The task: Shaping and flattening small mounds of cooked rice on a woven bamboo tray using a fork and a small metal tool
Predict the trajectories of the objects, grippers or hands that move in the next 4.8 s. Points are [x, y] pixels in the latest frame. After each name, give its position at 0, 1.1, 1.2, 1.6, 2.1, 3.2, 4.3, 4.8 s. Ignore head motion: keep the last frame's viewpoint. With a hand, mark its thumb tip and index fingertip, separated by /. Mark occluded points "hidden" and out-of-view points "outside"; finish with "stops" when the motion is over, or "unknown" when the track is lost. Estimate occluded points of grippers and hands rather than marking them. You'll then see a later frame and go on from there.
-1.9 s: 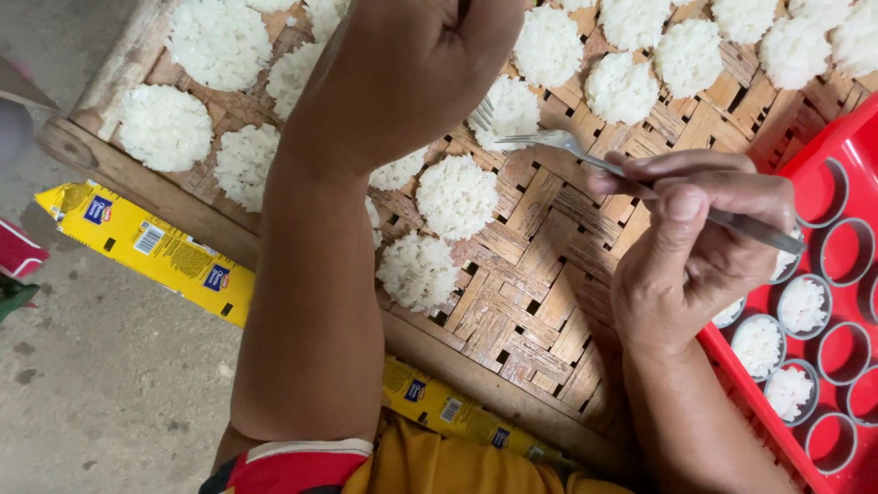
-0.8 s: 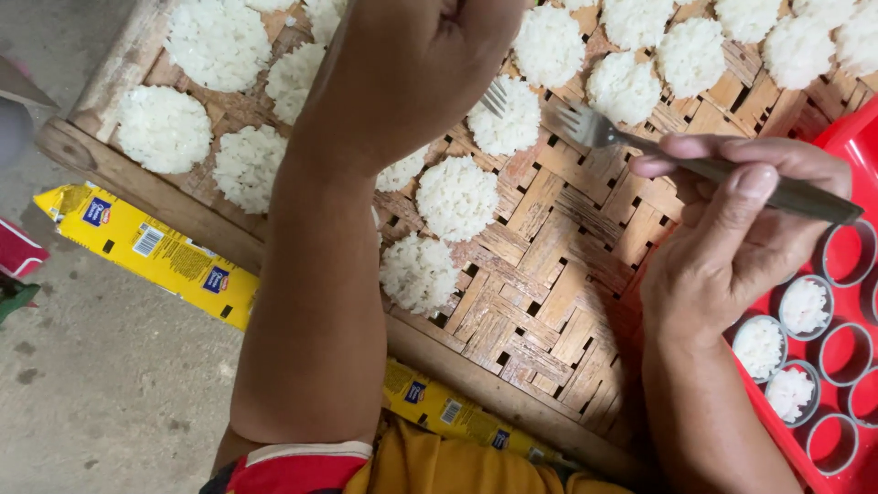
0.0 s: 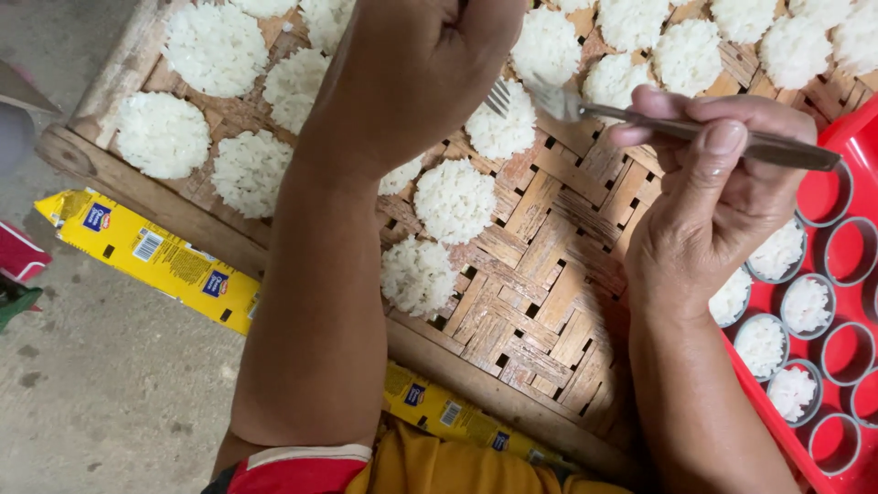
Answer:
metal fork with ornate handle: [495, 93] [487, 83] [487, 60] [472, 43] [469, 60] [468, 89] [469, 102] [481, 106]
metal fork with plain straight handle: [675, 129] [663, 116] [663, 112] [635, 115] [654, 126] [669, 146] [676, 134] [678, 144]
left hand: outside/[441, 15] outside/[422, 5] outside/[422, 10] outside/[422, 19] [420, 82]/[393, 103] [398, 108]/[371, 126] outside/[430, 17] outside/[429, 12]
right hand: [733, 124]/[714, 114] [720, 106]/[708, 107] [728, 104]/[718, 100] [694, 102]/[673, 98] [722, 110]/[707, 111] [729, 128]/[719, 126] [747, 115]/[724, 121] [748, 126]/[725, 131]

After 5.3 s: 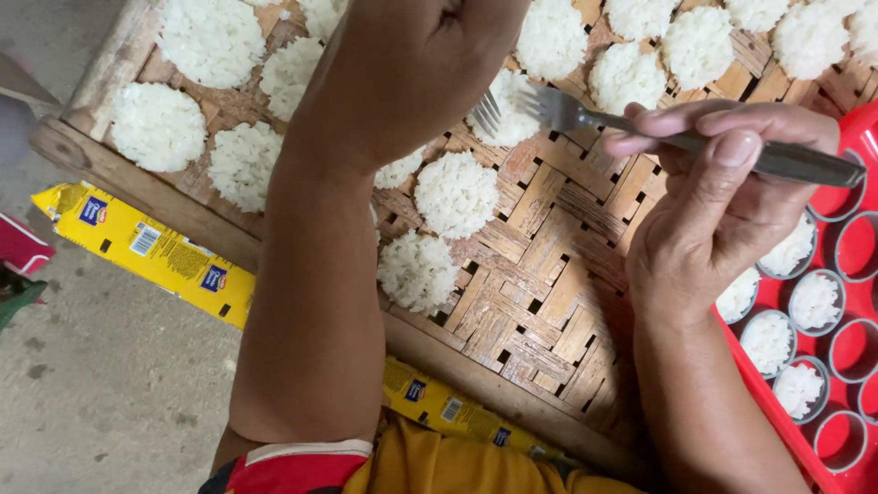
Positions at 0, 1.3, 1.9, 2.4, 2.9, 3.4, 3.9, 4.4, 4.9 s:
metal fork with ornate handle: [484, 108] [514, 94] [513, 98] [504, 91] [445, 91] [360, 91] [346, 138] [346, 154] [363, 172]
metal fork with plain straight handle: [683, 140] [701, 149] [691, 165] [672, 161] [604, 195] [598, 197] [603, 192] [621, 171] [591, 166]
round white rice patty: [456, 193] [456, 193] [456, 193] [456, 193] [456, 193] [456, 193] [456, 193] [471, 172] [464, 176]
left hand: outside/[437, 7] outside/[464, 21] outside/[460, 8] outside/[447, 20] outside/[451, 34] [406, 78]/[412, 110] [394, 120]/[390, 151] [377, 136]/[397, 164] [384, 154]/[402, 175]
right hand: [755, 137]/[739, 130] [773, 141]/[748, 139] [768, 163]/[735, 172] [762, 161]/[727, 167] [667, 195]/[644, 202] [662, 187]/[646, 194] [662, 186]/[645, 183] [669, 167]/[646, 163] [647, 159]/[616, 156]

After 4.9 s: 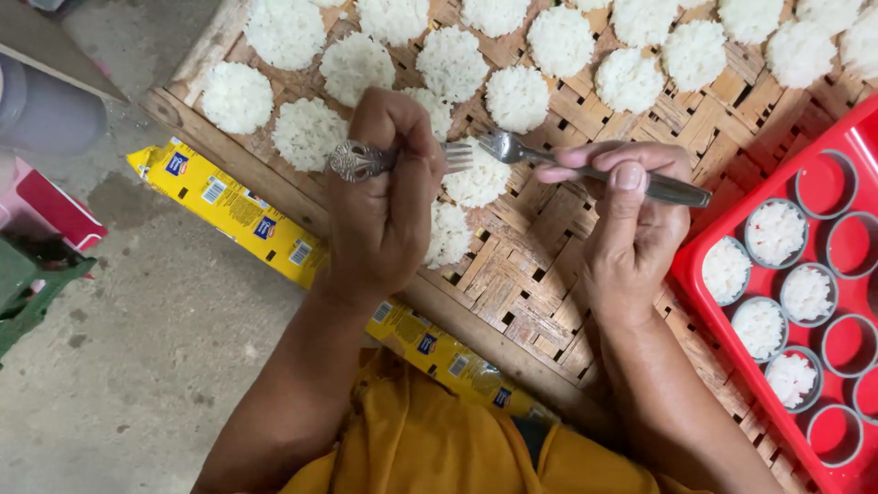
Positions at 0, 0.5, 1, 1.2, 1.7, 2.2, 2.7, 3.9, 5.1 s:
metal fork with ornate handle: [390, 159] [369, 159] [400, 163] [435, 132] [434, 126] [424, 128] [404, 128] [389, 149] [370, 149]
metal fork with plain straight handle: [590, 170] [599, 175] [635, 185] [625, 204] [602, 259] [617, 257] [642, 238] [614, 221] [599, 218]
left hand: [408, 146]/[422, 163] [401, 151]/[408, 163] [429, 146]/[431, 171] [466, 125]/[470, 153] [466, 119]/[469, 150] [460, 114]/[456, 147] [441, 125]/[442, 149] [423, 145]/[426, 165] [399, 138]/[409, 161]
right hand: [638, 165]/[613, 163] [652, 162]/[638, 159] [688, 173]/[673, 176] [672, 202]/[655, 201] [622, 285]/[611, 268] [663, 273]/[640, 259] [690, 237]/[668, 232] [655, 214]/[635, 215] [640, 216]/[615, 213]

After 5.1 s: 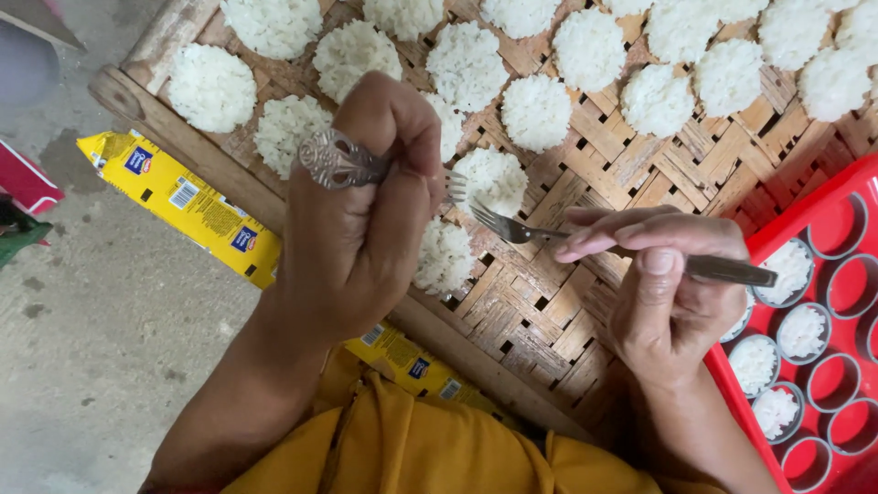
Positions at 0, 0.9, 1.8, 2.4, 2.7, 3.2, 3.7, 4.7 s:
metal fork with ornate handle: [376, 169] [359, 168] [386, 171] [388, 173] [329, 251] [326, 264] [334, 271] [311, 258]
metal fork with plain straight handle: [617, 248] [609, 244] [720, 207] [675, 217] [643, 245] [598, 241] [579, 233] [623, 256]
round white rice patty: [490, 184] [504, 173] [506, 180] [483, 183] [479, 176] stops
left hand: [410, 155]/[422, 186] [400, 159]/[406, 187] [422, 157]/[432, 190] [421, 161]/[427, 189] [382, 238]/[389, 269] [366, 242]/[375, 275] [373, 248]/[378, 283] [343, 241]/[352, 278]
right hand: [664, 253]/[634, 244] [658, 249]/[634, 241] [814, 211]/[782, 199] [747, 217]/[723, 207] [721, 238]/[689, 230] [662, 237]/[636, 232] [635, 226]/[607, 222] [680, 240]/[654, 240]

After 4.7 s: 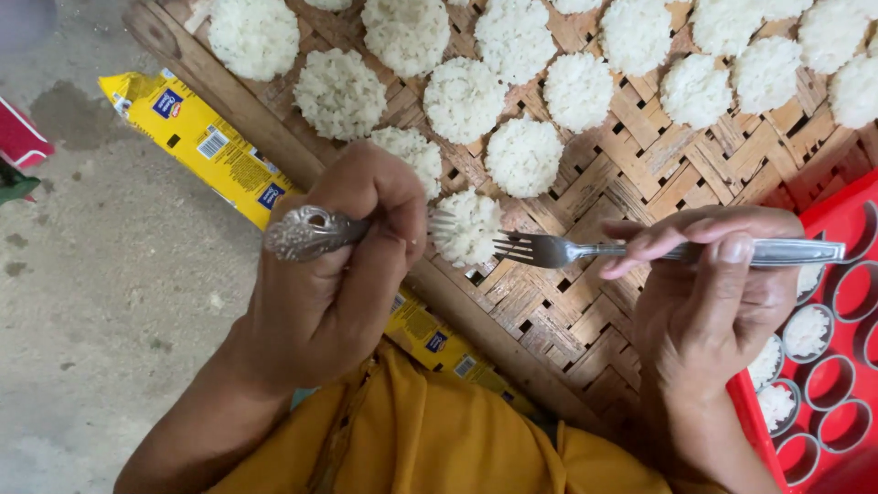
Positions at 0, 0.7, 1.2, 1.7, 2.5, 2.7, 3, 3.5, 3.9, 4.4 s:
metal fork with ornate handle: [357, 231] [365, 243] [334, 235] [366, 242] [305, 229] [302, 228] [292, 225] [317, 227] [325, 228] [356, 231]
metal fork with plain straight handle: [661, 251] [637, 249] [611, 255] [641, 240] [628, 216] [601, 219] [593, 226] [622, 227] [613, 249] [625, 260]
left hand: [391, 214]/[398, 254] [406, 226]/[415, 262] [384, 215]/[386, 244] [396, 224]/[403, 266] [356, 201]/[357, 231] [344, 192]/[352, 225] [341, 182]/[344, 217] [360, 207]/[370, 238] [373, 207]/[376, 238] [386, 219]/[394, 252]
right hand: [725, 238]/[695, 237] [711, 238]/[680, 237] [675, 247]/[652, 243] [709, 231]/[682, 227] [685, 207]/[660, 203] [663, 211]/[634, 208] [652, 218]/[627, 215] [686, 225]/[658, 220] [667, 245]/[646, 241] [679, 252]/[658, 248]

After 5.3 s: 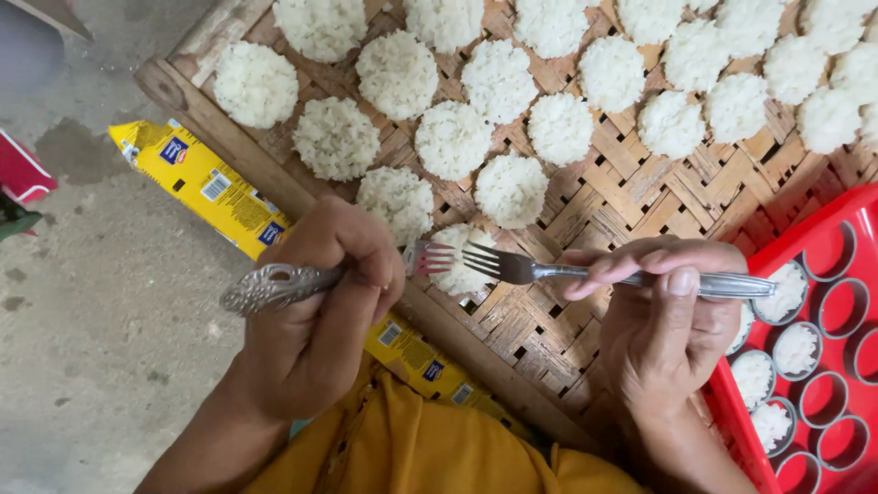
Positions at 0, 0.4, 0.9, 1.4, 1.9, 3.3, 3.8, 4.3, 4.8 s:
metal fork with ornate handle: [333, 277] [343, 288] [216, 276] [268, 256] [267, 265] [261, 242] [192, 271] [273, 255] [217, 261]
metal fork with plain straight handle: [615, 276] [608, 266] [617, 226] [544, 206] [532, 228] [530, 224] [484, 232] [508, 244] [613, 227]
left hand: [374, 253]/[377, 287] [380, 267]/[383, 298] [261, 243]/[264, 269] [296, 233]/[302, 260] [301, 235]/[305, 270] [293, 215]/[292, 243] [229, 233]/[235, 254] [296, 231]/[304, 267] [255, 232]/[257, 247]
right hand: [676, 274]/[654, 268] [673, 262]/[648, 260] [686, 216]/[664, 215] [594, 192]/[576, 190] [575, 229]/[563, 226] [585, 224]/[568, 220] [531, 229]/[516, 218] [554, 244]/[536, 242] [673, 221]/[652, 223]

